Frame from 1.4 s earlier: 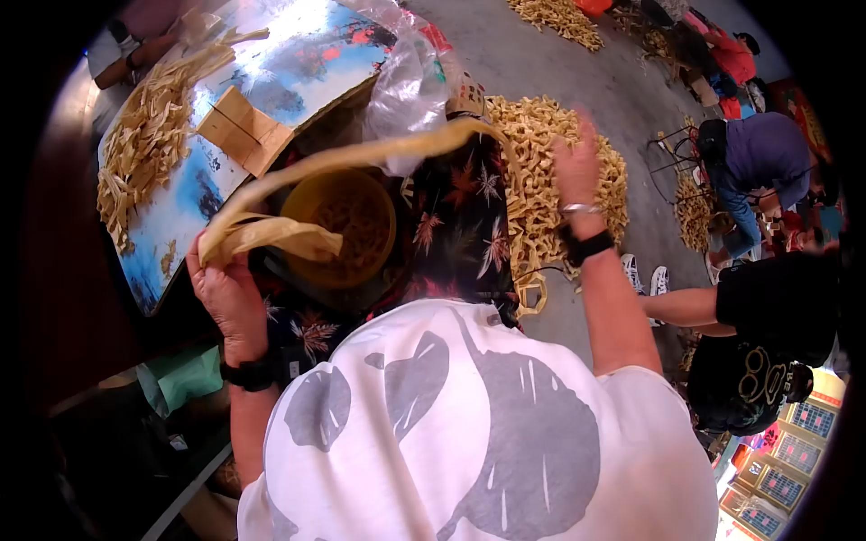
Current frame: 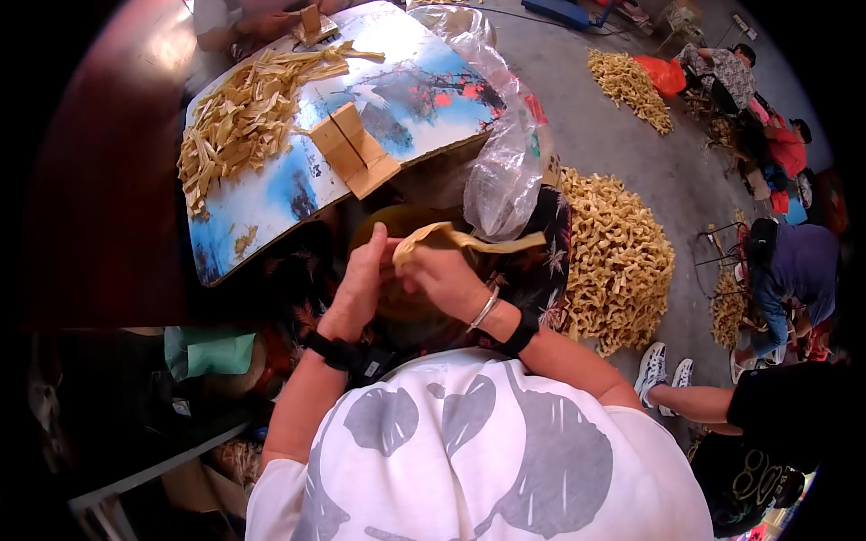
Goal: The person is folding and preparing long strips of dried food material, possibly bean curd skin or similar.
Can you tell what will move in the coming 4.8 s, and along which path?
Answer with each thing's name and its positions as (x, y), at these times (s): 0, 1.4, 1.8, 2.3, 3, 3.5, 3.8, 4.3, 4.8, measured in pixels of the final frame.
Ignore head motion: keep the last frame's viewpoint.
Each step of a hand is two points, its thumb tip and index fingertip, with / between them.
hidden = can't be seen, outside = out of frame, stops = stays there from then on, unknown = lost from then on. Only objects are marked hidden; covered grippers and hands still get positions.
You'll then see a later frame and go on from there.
long bean curd skin strip: (440, 235) (400, 276) (404, 266) (404, 268) (408, 263) (383, 236) (394, 242) (385, 247) (361, 179)
left hand: (382, 226)/(415, 245) (394, 266)/(396, 265) (390, 269)/(393, 270) (391, 265)/(401, 247) (396, 267)/(390, 264) (388, 246)/(393, 234) (399, 259)/(406, 269) (379, 254)/(384, 263) (349, 182)/(354, 193)
right hand: (408, 269)/(403, 269) (405, 263)/(404, 257) (401, 249)/(410, 248) (408, 254)/(398, 258) (413, 256)/(418, 258) (410, 246)/(418, 240) (394, 240)/(396, 233) (388, 237)/(393, 240) (362, 169)/(367, 171)

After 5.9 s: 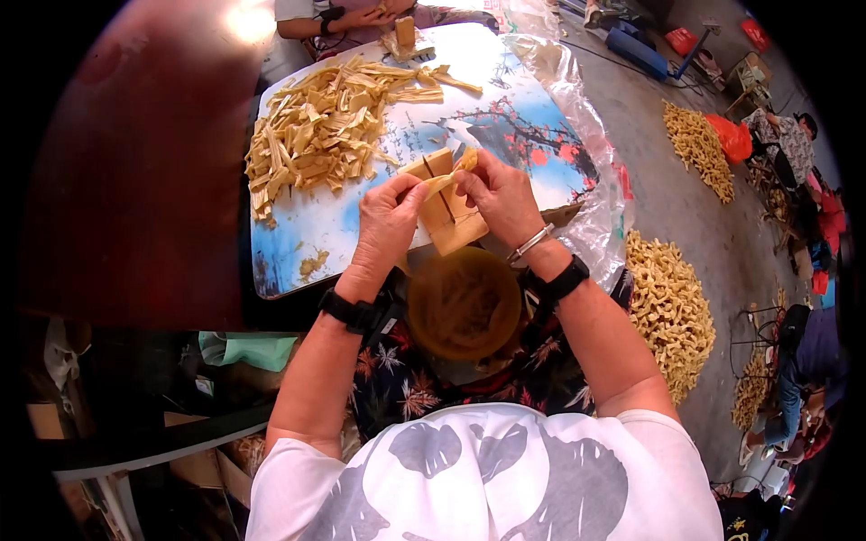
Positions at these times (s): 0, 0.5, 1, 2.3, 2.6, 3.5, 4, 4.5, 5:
long bean curd skin strip: (436, 184) (436, 185) (439, 184) (418, 301) (437, 303) (429, 331) (439, 333) (459, 339) (485, 335)
bean curd skin knot: hidden hidden hidden (499, 241) (486, 286) (483, 278) (469, 302) hidden hidden
left hand: (423, 185)/(424, 193) (426, 181)/(426, 195) (430, 180)/(431, 191) (411, 261)/(426, 268) (462, 296)/(467, 293) (415, 302)/(435, 293) (433, 310)/(441, 302) (458, 340)/(460, 335) (481, 335)/(490, 311)
right hand: (458, 174)/(467, 179) (451, 171)/(458, 169) (451, 175)/(460, 172) (505, 236)/(496, 239) (482, 293)/(481, 290) (482, 284)/(478, 279) (467, 304)/(466, 299) (464, 367)/(462, 357) (486, 311)/(479, 315)

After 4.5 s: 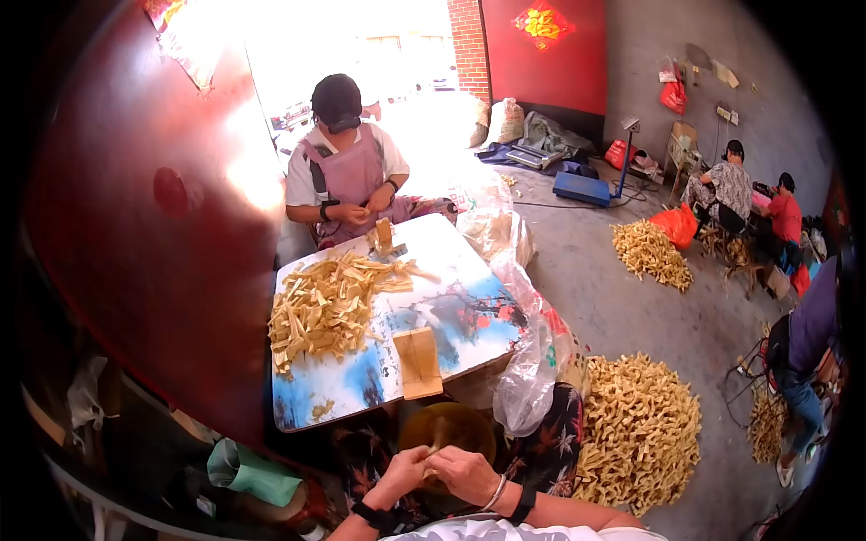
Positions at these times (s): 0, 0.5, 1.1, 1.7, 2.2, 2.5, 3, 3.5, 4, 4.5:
long bean curd skin strip: (432, 457) (451, 451) (442, 453) (429, 432) (434, 428) (439, 438) (441, 432) (443, 444) (433, 432) (410, 350)
left hand: (434, 462)/(436, 459) (446, 450)/(450, 432) (436, 446)/(436, 439) (413, 433)/(417, 427) (437, 444)/(442, 435) (432, 449)/(433, 449) (434, 453)/(438, 457) (435, 455)/(437, 461) (426, 438)/(429, 444) (399, 355)/(397, 356)
right hand: (434, 470)/(431, 463) (451, 436)/(447, 440) (451, 445)/(438, 444) (449, 436)/(450, 445) (434, 432)/(437, 438) (438, 425)/(438, 430) (434, 441)/(440, 443) (443, 423)/(443, 431) (436, 420)/(439, 425) (428, 343)/(435, 344)

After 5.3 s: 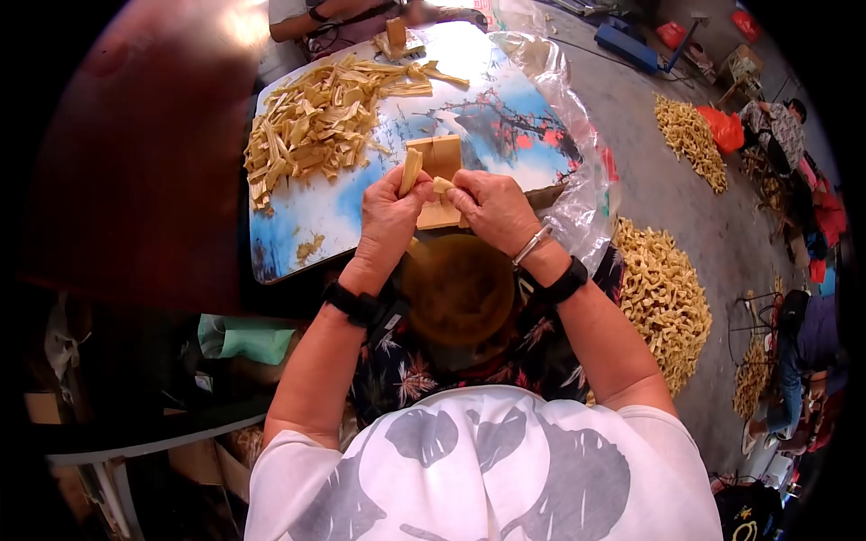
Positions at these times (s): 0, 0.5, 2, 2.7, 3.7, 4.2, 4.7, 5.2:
long bean curd skin strip: (413, 173) (425, 154) (394, 236) (425, 314) (448, 308) (447, 312) (456, 269) (423, 299)
bean curd skin knot: hidden hidden (465, 224) (458, 288) hidden hidden hidden hidden
left hand: (430, 184)/(429, 186) (429, 166)/(427, 166) (398, 246)/(411, 247) (427, 302)/(432, 307) (438, 306)/(444, 289) (422, 291)/(425, 288) (391, 289)/(393, 279) (410, 279)/(419, 274)
right hand: (452, 190)/(462, 188) (447, 174)/(452, 172) (464, 212)/(457, 235) (462, 281)/(455, 280) (456, 304)/(454, 296) (450, 344)/(440, 325) (529, 246)/(522, 214) (420, 359)/(418, 332)

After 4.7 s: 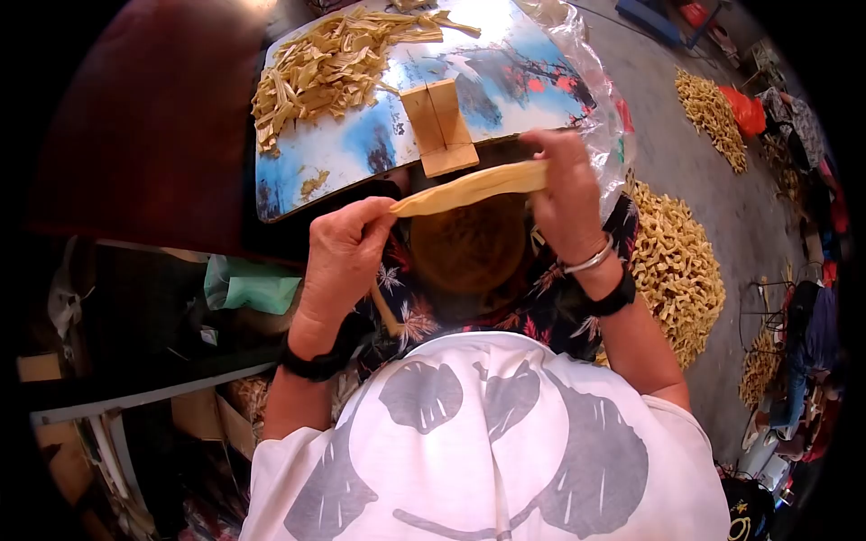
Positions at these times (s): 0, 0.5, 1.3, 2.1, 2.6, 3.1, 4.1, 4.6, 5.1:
long bean curd skin strip: (460, 192) (426, 226) (441, 247) (430, 239) (436, 225) (418, 206) (441, 239) (444, 212) (433, 110)
left hand: (392, 211)/(394, 202) (413, 209)/(423, 205) (419, 230)/(438, 202) (414, 228)/(418, 212) (415, 224)/(419, 225) (421, 216)/(426, 204) (429, 243)/(437, 243) (431, 214)/(437, 218) (419, 110)/(418, 116)
right hand: (538, 174)/(530, 139) (420, 288)/(418, 256) (437, 209)/(428, 225) (437, 250)/(427, 247) (455, 235)/(456, 219) (440, 237)/(447, 224) (446, 226)/(451, 224) (455, 191)/(455, 194) (455, 97)/(462, 95)

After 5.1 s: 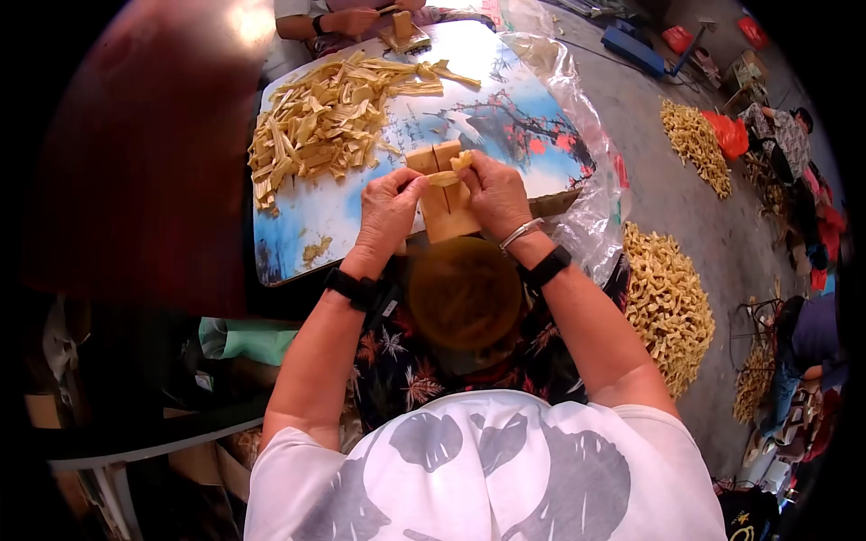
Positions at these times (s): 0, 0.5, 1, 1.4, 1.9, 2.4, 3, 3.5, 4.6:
long bean curd skin strip: (438, 179) (385, 253) (421, 308) (443, 330) (466, 328) (459, 328) (450, 311) (439, 297) (458, 317)
bean curd skin knot: hidden (475, 191) (458, 269) (469, 338) hidden hidden hidden hidden hidden
left hand: (424, 179)/(423, 184) (378, 198)/(390, 200) (422, 285)/(427, 279) (445, 311)/(459, 313) (451, 328)/(462, 310) (449, 324)/(460, 305) (428, 303)/(426, 301) (437, 308)/(440, 287) (444, 318)/(447, 313)
right hand: (461, 166)/(467, 163) (481, 196)/(482, 191) (446, 289)/(454, 277) (456, 347)/(456, 348) (465, 305)/(463, 309) (463, 319)/(449, 324) (468, 314)/(472, 317) (454, 320)/(459, 314) (465, 310)/(468, 308)

